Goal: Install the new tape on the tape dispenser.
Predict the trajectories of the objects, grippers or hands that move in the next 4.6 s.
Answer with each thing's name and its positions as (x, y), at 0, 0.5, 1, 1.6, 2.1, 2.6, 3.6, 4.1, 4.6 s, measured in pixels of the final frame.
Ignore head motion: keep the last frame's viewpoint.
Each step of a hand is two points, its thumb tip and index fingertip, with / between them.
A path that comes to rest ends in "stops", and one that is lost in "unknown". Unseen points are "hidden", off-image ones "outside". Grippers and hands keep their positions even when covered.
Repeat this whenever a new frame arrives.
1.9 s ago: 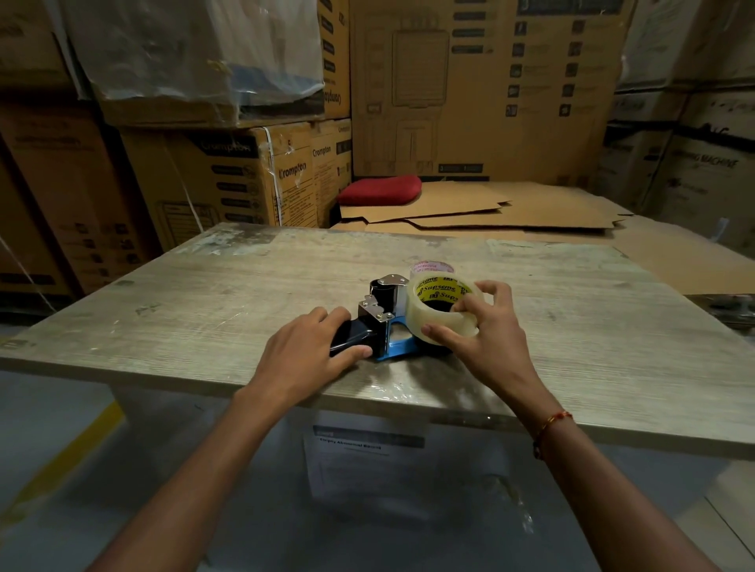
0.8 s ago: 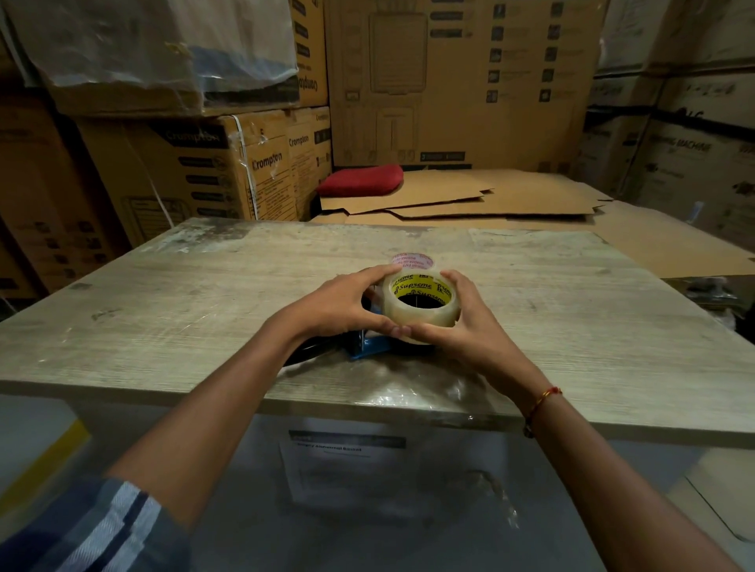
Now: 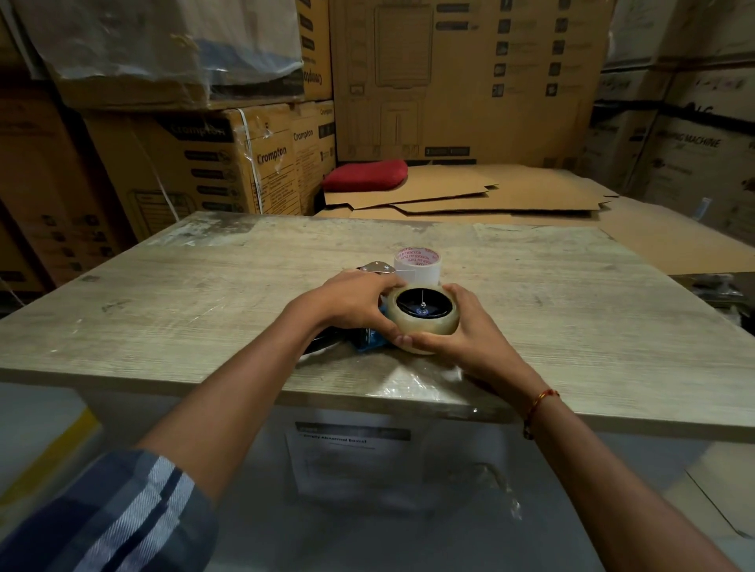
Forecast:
blue and black tape dispenser: (366, 337) (367, 324) (381, 336) (420, 338) (405, 337) (415, 338) (417, 338) (415, 341) (408, 337)
full roll of clear tape: (422, 314) (423, 315) (421, 306) (414, 294) (410, 288) (413, 295) (409, 293) stops
left hand: (404, 338)/(409, 283) (372, 305)/(354, 262) (372, 320)/(352, 327) (371, 290)/(370, 283) (373, 287)/(387, 285) (394, 285)/(390, 291) (399, 314)/(400, 322) (394, 338)/(391, 349) (364, 345)/(360, 336)
right hand: (403, 341)/(430, 291) (402, 336)/(429, 293) (417, 308)/(427, 296) (441, 340)/(431, 296) (385, 334)/(392, 322) (434, 294)/(437, 301) (409, 299)/(420, 275) (408, 299)/(420, 279) (409, 296)/(416, 283)

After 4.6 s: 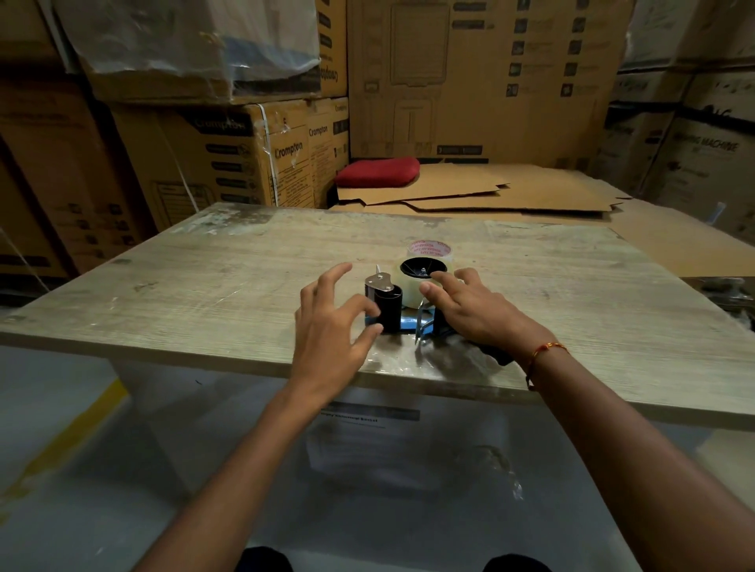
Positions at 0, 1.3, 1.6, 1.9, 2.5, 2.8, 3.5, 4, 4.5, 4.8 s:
blue and black tape dispenser: (422, 320) (433, 318) (433, 316) (434, 317) (430, 318) (428, 319) (402, 318) stops
full roll of clear tape: (421, 281) (418, 278) (420, 278) (420, 277) (420, 277) (420, 279) (406, 277) (402, 271) (412, 273) (413, 271)
left hand: (380, 327)/(377, 318) (422, 306)/(406, 304) (429, 298)/(403, 302) (415, 298)/(414, 301) (416, 301)/(418, 310) (406, 311)/(403, 322) (389, 318)/(390, 315) (383, 323)/(382, 324) (388, 326)/(377, 327) (387, 326)/(371, 323)
right hand: (424, 283)/(430, 273) (436, 241)/(422, 254) (439, 242)/(426, 250) (433, 259)/(432, 246) (433, 307)/(438, 273) (431, 306)/(437, 275) (392, 305)/(389, 283) (398, 306)/(393, 293) (391, 308)/(395, 300) (389, 306)/(394, 302)

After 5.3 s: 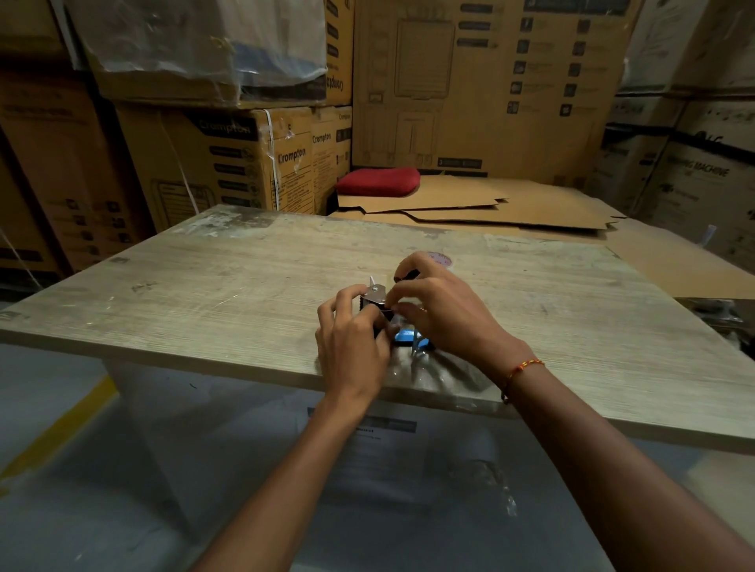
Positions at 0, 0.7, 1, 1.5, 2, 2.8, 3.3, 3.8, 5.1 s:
left hand: (390, 329)/(385, 325) (389, 326)/(383, 330) (373, 334)/(367, 339) (353, 325)/(354, 332) (350, 320)/(353, 328) (344, 334)/(349, 341) (336, 330)/(346, 337) (320, 321)/(329, 330) (340, 316)/(348, 313)
right hand: (390, 307)/(390, 304) (421, 326)/(437, 286) (423, 326)/(435, 286) (421, 327)/(432, 284) (421, 328)/(433, 283) (422, 327)/(431, 282) (423, 327)/(431, 282) (423, 327)/(429, 282) (407, 327)/(413, 301)

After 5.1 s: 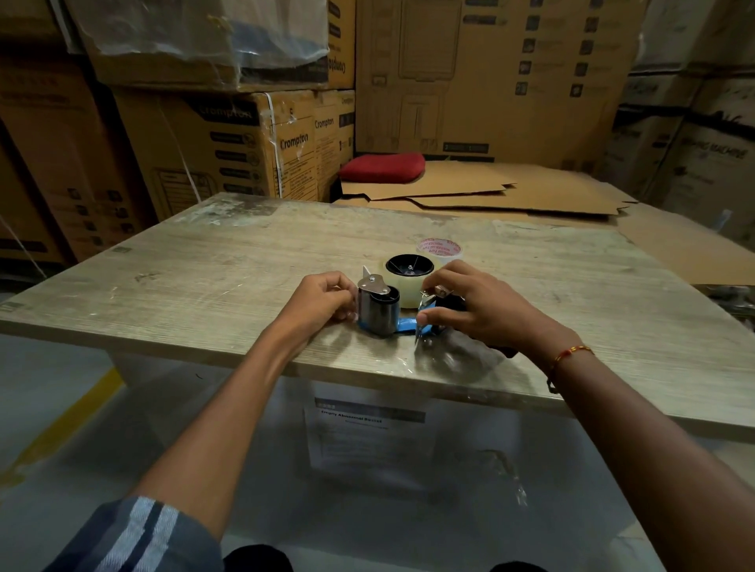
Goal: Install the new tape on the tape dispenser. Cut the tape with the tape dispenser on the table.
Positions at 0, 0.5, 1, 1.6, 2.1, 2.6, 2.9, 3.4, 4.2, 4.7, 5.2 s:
blue and black tape dispenser: (419, 318) (422, 318) (404, 268) (419, 198) (492, 128) (508, 146) (520, 173) (594, 235) (577, 329) (538, 370) (524, 421)
full roll of clear tape: (409, 278) (401, 279) (385, 246) (431, 172) (481, 92) (514, 94) (550, 118) (606, 175) (592, 280) (552, 337) (568, 435)
left hand: (346, 306)/(356, 302) (346, 310)/(356, 309) (343, 233)/(343, 242) (353, 138)/(360, 135) (441, 40)/(431, 104) (447, 122)/(443, 124) (463, 157)/(458, 161) (492, 260)/(475, 320) (506, 309)/(511, 300) (493, 318)/(490, 311) (530, 329)/(520, 298)
right hand: (417, 316)/(423, 290) (425, 315)/(444, 287) (416, 259)/(418, 269) (424, 194)/(424, 217) (506, 147)/(501, 146) (521, 149)/(533, 166) (507, 192)/(513, 202) (581, 257)/(588, 254) (561, 349)/(592, 329) (525, 397)/(573, 365) (522, 458)/(538, 457)

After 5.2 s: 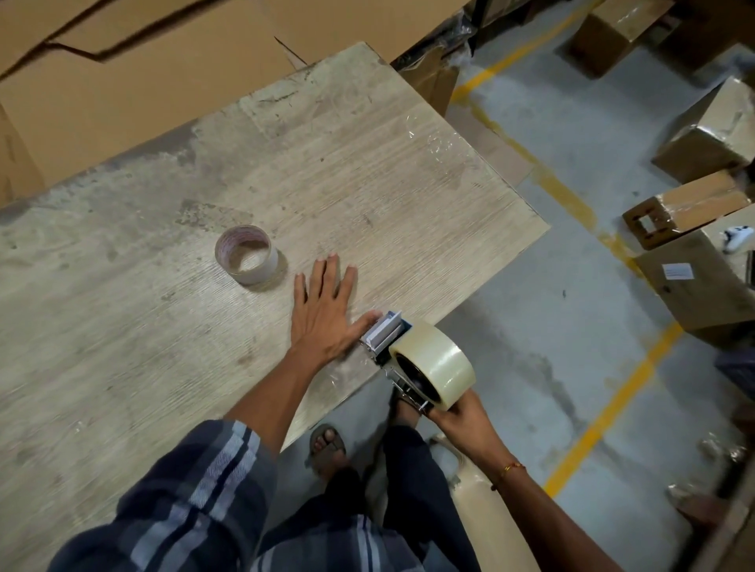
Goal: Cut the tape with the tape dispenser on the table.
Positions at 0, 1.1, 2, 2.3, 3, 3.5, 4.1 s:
blue and black tape dispenser: (406, 373) (420, 388) (440, 397) (443, 396) (486, 403) (491, 378) (450, 300)
full roll of clear tape: (431, 366) (417, 343) (449, 350) (445, 346) (515, 354) (525, 330) (468, 249)
left hand: (377, 307)/(348, 261) (360, 349)/(366, 310) (382, 376)/(391, 360) (375, 374)/(397, 343) (374, 358)/(363, 352) (395, 363)/(381, 343) (362, 312)/(363, 301)
right hand: (419, 407)/(423, 390) (424, 405)/(441, 373) (441, 431)/(454, 398) (449, 429)/(458, 398) (466, 433)/(477, 447) (469, 407)/(476, 415) (437, 332)/(436, 337)

